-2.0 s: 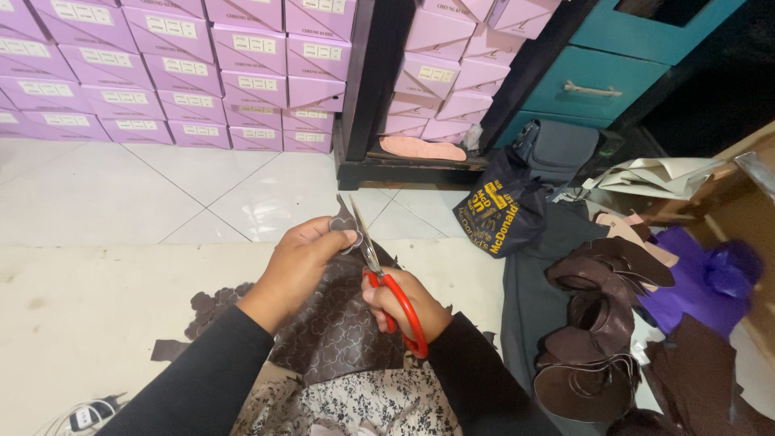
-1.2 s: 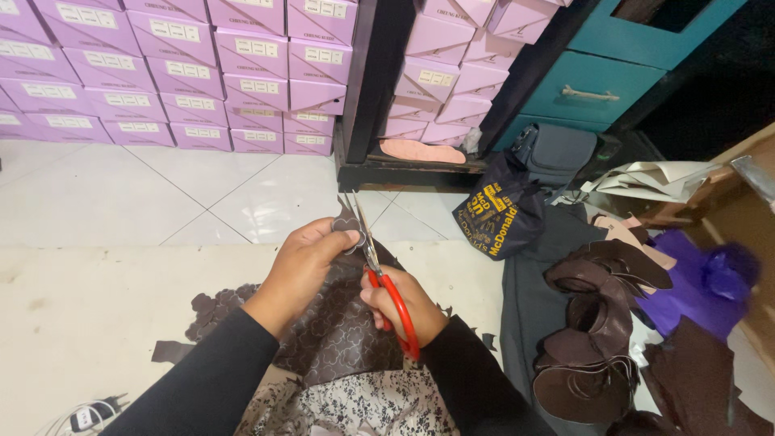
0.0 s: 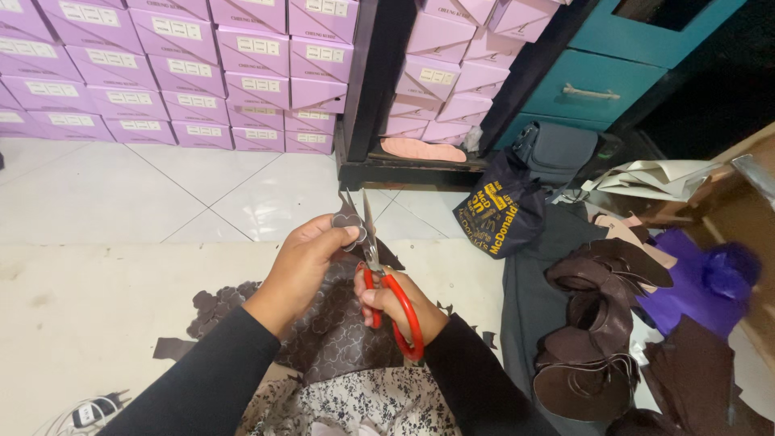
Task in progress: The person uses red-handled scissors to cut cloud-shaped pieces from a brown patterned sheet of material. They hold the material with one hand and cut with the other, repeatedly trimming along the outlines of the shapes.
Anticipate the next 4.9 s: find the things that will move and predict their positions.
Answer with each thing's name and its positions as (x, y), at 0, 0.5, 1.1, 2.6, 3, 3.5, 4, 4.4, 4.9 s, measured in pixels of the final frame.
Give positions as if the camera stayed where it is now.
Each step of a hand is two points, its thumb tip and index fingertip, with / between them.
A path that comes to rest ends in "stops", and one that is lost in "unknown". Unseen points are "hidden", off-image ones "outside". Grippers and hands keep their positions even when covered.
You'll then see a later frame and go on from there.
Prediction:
red-handled scissors: (377, 270) (377, 269) (376, 270) (418, 250) (434, 239) (440, 241) (415, 245) (423, 246) (401, 257)
brown patterned strip with pointed ends: (348, 222) (347, 219) (348, 224) (358, 251) (347, 246) (355, 264) (353, 240) (323, 222) (325, 225)
small brown cloud-shaped cutout: hidden hidden hidden hidden (380, 246) (386, 246) (365, 262) (368, 257) hidden
left hand: (352, 229)/(364, 231) (349, 228)/(365, 225) (350, 232)/(364, 230) (351, 256)/(340, 250) (333, 242)/(340, 234) (359, 234)/(345, 208) (362, 231)/(355, 210) (343, 225)/(355, 226) (351, 233)/(350, 231)
right hand: (365, 293)/(363, 298) (366, 287)/(369, 296) (366, 288)/(366, 296) (371, 275)/(395, 260) (400, 248)/(410, 249) (403, 246)/(415, 248) (376, 267)/(390, 261) (382, 256)/(396, 257) (373, 270)/(388, 279)

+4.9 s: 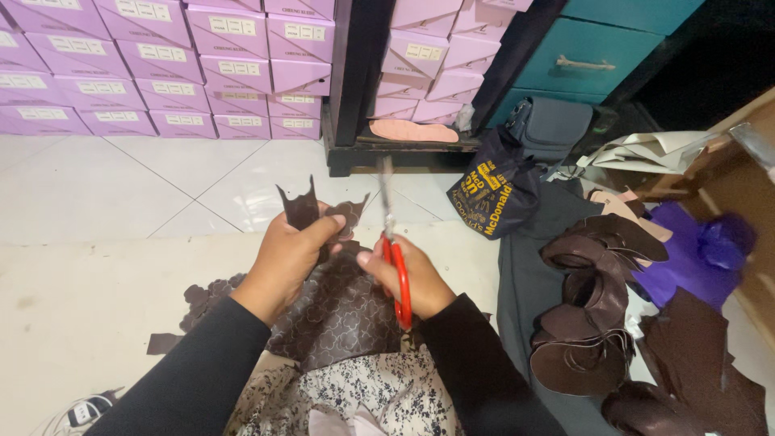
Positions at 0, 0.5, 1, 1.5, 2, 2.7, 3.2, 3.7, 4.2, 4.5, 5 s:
red-handled scissors: (391, 242) (367, 255) (368, 253) (368, 251) (367, 255) stops
brown patterned strip with pointed ends: (310, 212) (304, 206) (302, 205) (300, 205) stops
left hand: (338, 219)/(338, 217) (339, 210)/(334, 209) (338, 208)/(335, 207) (336, 207)/(332, 205) (328, 206)/(328, 204) (323, 201)/(324, 193) (332, 205)/(329, 200) (330, 204)/(324, 196) (326, 203)/(317, 195) (334, 209)/(324, 203) (331, 208)/(323, 203)
right hand: (363, 257)/(379, 265) (357, 259)/(356, 283) (358, 254)/(360, 283) stops

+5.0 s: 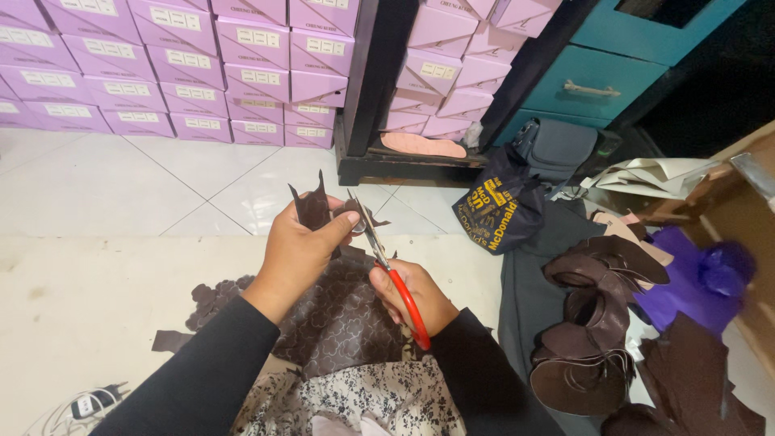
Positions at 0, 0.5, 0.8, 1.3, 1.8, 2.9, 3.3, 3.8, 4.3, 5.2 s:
brown patterned strip with pointed ends: (318, 210) (324, 212) (325, 213) (329, 217) (333, 220) (329, 217) (328, 218) (324, 214) (325, 217) (302, 207)
left hand: (353, 217)/(345, 212) (356, 221)/(348, 216) (358, 221)/(355, 217) (360, 229)/(362, 226) (367, 226)/(369, 226) (355, 221)/(357, 225) (354, 223)/(357, 228) (351, 223)/(353, 227) (353, 225)/(357, 228) (336, 208)/(338, 206)
right hand: (376, 268)/(380, 292) (380, 266)/(382, 293) (379, 268)/(384, 294) (381, 267)/(383, 293) (374, 263)/(362, 277) (377, 269)/(378, 294) (374, 267)/(380, 293) (378, 272)/(390, 299) stops

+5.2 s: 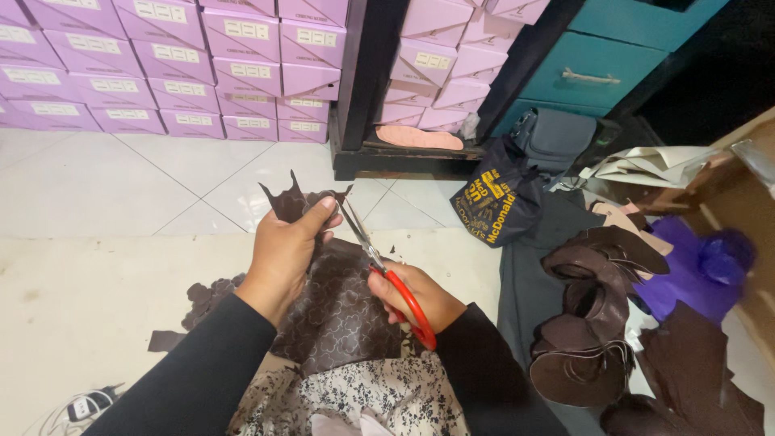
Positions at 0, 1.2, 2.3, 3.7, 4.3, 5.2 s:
red-handled scissors: (383, 270) (386, 262) (388, 251) (380, 263) (380, 263) (384, 271)
brown patterned strip with pointed ends: (294, 203) (327, 217) (260, 224) hidden hidden hidden
brown patterned rectangular strip: hidden hidden (322, 248) (345, 222) (350, 223) (341, 227)
left hand: (329, 203)/(331, 201) (355, 227)/(358, 229) (271, 234)/(263, 238) (356, 221)/(355, 221) (357, 217)/(357, 218) (350, 225)/(354, 232)
right hand: (376, 277)/(382, 299) (375, 264)/(389, 294) (376, 253)/(385, 281) (370, 266)/(369, 288) (368, 261)/(370, 292) (374, 278)/(381, 299)

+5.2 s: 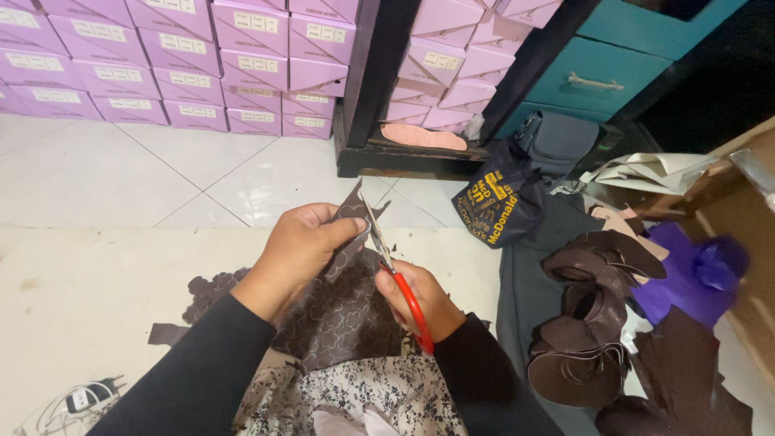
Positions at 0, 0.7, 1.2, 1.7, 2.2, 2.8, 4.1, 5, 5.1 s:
red-handled scissors: (391, 269) (394, 273) (391, 275) (390, 277) (390, 276) (392, 274) (397, 262) (405, 257) (407, 256)
brown patterned rectangular strip: (350, 224) (348, 223) (348, 227) (348, 229) (348, 230) (354, 242) (366, 239) (376, 216) (387, 215)
left hand: (360, 223)/(362, 229) (356, 228)/(358, 232) (356, 236)/(356, 242) (355, 238)/(356, 243) (357, 238)/(357, 246) (361, 237)/(366, 246) (371, 222)/(371, 227) (365, 217)/(379, 246) (388, 237)/(396, 253)
right hand: (381, 275)/(388, 297) (381, 277)/(385, 298) (380, 285)/(375, 295) (380, 284)/(379, 300) (379, 283)/(386, 304) (382, 279)/(384, 298) (388, 263)/(393, 292) (392, 259)/(399, 284) (396, 259)/(392, 276)

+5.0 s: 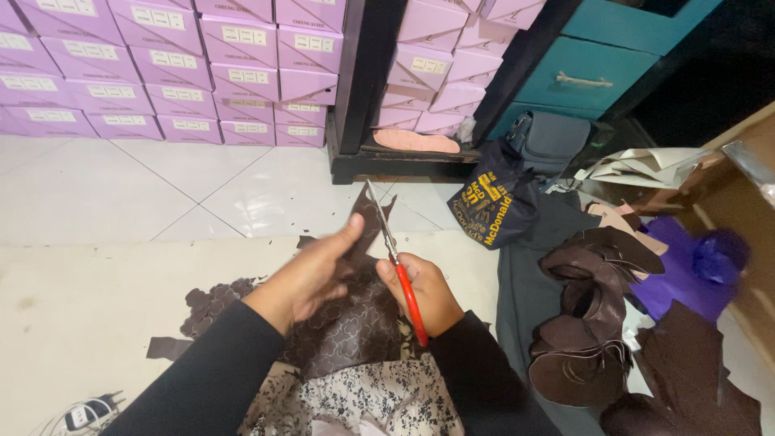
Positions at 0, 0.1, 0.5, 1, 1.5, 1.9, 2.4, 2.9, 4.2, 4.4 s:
red-handled scissors: (396, 262) (399, 261) (396, 259) (381, 266) stops
brown patterned rectangular strip: (367, 222) (377, 221) (360, 222) (330, 221) (329, 221) (332, 224) (326, 222) (313, 220) (324, 208) (328, 201)
left hand: (355, 223)/(371, 251) (379, 242)/(388, 258) (369, 236)/(397, 260) (357, 220)/(348, 214) (355, 218)/(350, 214) (357, 219)/(354, 218) (352, 220)/(350, 216) (343, 220)/(342, 215) (348, 218)/(352, 220) (353, 221)/(356, 218)
right hand: (383, 264)/(391, 289) (387, 263)/(384, 281) (384, 259)/(382, 285) (369, 265)/(369, 292) (369, 261)/(369, 292) (370, 260)/(363, 285) (369, 262)/(370, 291) (367, 268)/(377, 298) (372, 272)/(380, 301) (371, 266)/(374, 293)

